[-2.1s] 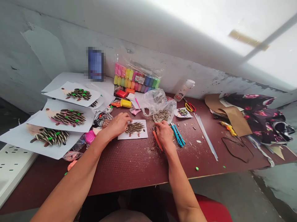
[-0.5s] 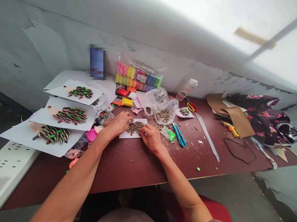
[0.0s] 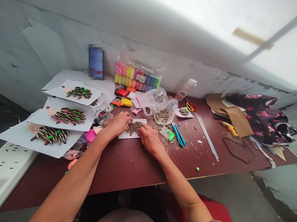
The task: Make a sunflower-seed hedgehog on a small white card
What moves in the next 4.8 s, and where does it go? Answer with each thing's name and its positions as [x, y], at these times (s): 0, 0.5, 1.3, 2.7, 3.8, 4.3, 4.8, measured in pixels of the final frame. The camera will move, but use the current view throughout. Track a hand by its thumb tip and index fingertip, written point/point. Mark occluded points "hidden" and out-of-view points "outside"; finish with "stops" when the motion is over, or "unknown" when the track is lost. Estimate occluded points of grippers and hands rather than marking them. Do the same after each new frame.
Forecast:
left hand: [127, 121]/[132, 123] [127, 121]/[132, 122] [124, 119]/[125, 121] stops
right hand: [139, 131]/[138, 134] [151, 125]/[149, 127] [156, 127]/[156, 128] [161, 123]/[158, 121] [156, 128]/[155, 129] [156, 124]/[153, 123] [152, 124]/[149, 124]

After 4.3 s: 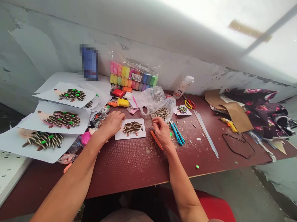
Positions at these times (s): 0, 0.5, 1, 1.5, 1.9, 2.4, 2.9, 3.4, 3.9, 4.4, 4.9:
striped sunflower seed: [152, 121] [148, 123] [147, 125] [146, 123] [144, 126] [144, 128] [143, 127] [141, 127] hidden hidden hidden
right hand: [153, 123]/[150, 122] [149, 124]/[146, 124] [147, 126]/[147, 124] [147, 125]/[145, 124] [147, 127]/[145, 128] [146, 127]/[144, 129] [145, 127]/[143, 129] [144, 127]/[142, 129] [148, 125]/[145, 126] [155, 123]/[153, 125] [154, 124]/[151, 125]

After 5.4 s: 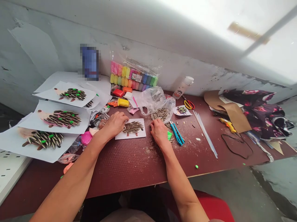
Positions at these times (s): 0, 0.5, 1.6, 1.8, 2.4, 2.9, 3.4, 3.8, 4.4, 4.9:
right hand: [151, 124]/[150, 125] [152, 123]/[150, 125] [147, 131]/[145, 133] [147, 130]/[145, 132] [145, 128]/[141, 129] [143, 128]/[140, 129] [142, 128]/[140, 130] [141, 128]/[139, 130] [147, 125]/[143, 125] [156, 124]/[153, 118]

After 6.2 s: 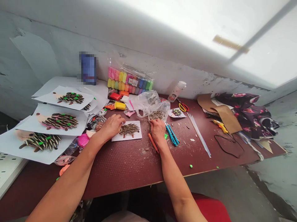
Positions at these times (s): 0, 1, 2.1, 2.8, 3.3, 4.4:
striped sunflower seed: hidden [147, 123] [137, 131] [136, 131] [136, 131] hidden
right hand: [151, 122]/[149, 122] [149, 124]/[145, 124] [141, 131]/[137, 132] [138, 131]/[136, 133] [137, 131]/[136, 133] [141, 125]/[139, 125]

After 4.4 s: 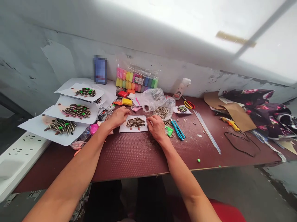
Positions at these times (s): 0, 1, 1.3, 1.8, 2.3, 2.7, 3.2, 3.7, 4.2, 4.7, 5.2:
left hand: [127, 113]/[130, 115] [127, 119]/[135, 118] [129, 120]/[134, 119] [128, 120]/[134, 119] [126, 118]/[134, 115] [126, 118]/[133, 118] [126, 119]/[133, 117] [127, 119]/[133, 117] [124, 117]/[132, 115] [127, 119]/[132, 116] [127, 119]/[132, 118]
right hand: [147, 119]/[145, 120] [132, 126]/[134, 116] [132, 127]/[135, 117] [131, 127]/[135, 118] [128, 130]/[132, 117] [126, 131]/[132, 117] [126, 132]/[132, 117] [126, 132]/[132, 118] [123, 136]/[128, 120] stops

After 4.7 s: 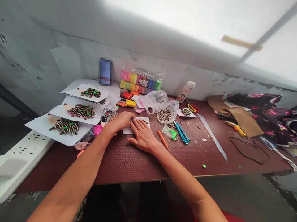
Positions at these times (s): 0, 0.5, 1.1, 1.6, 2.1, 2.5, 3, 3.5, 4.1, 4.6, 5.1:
right hand: [125, 139]/[130, 122] [124, 139]/[129, 123] [124, 139]/[130, 122] [124, 141]/[128, 124] [131, 134]/[138, 119] unknown

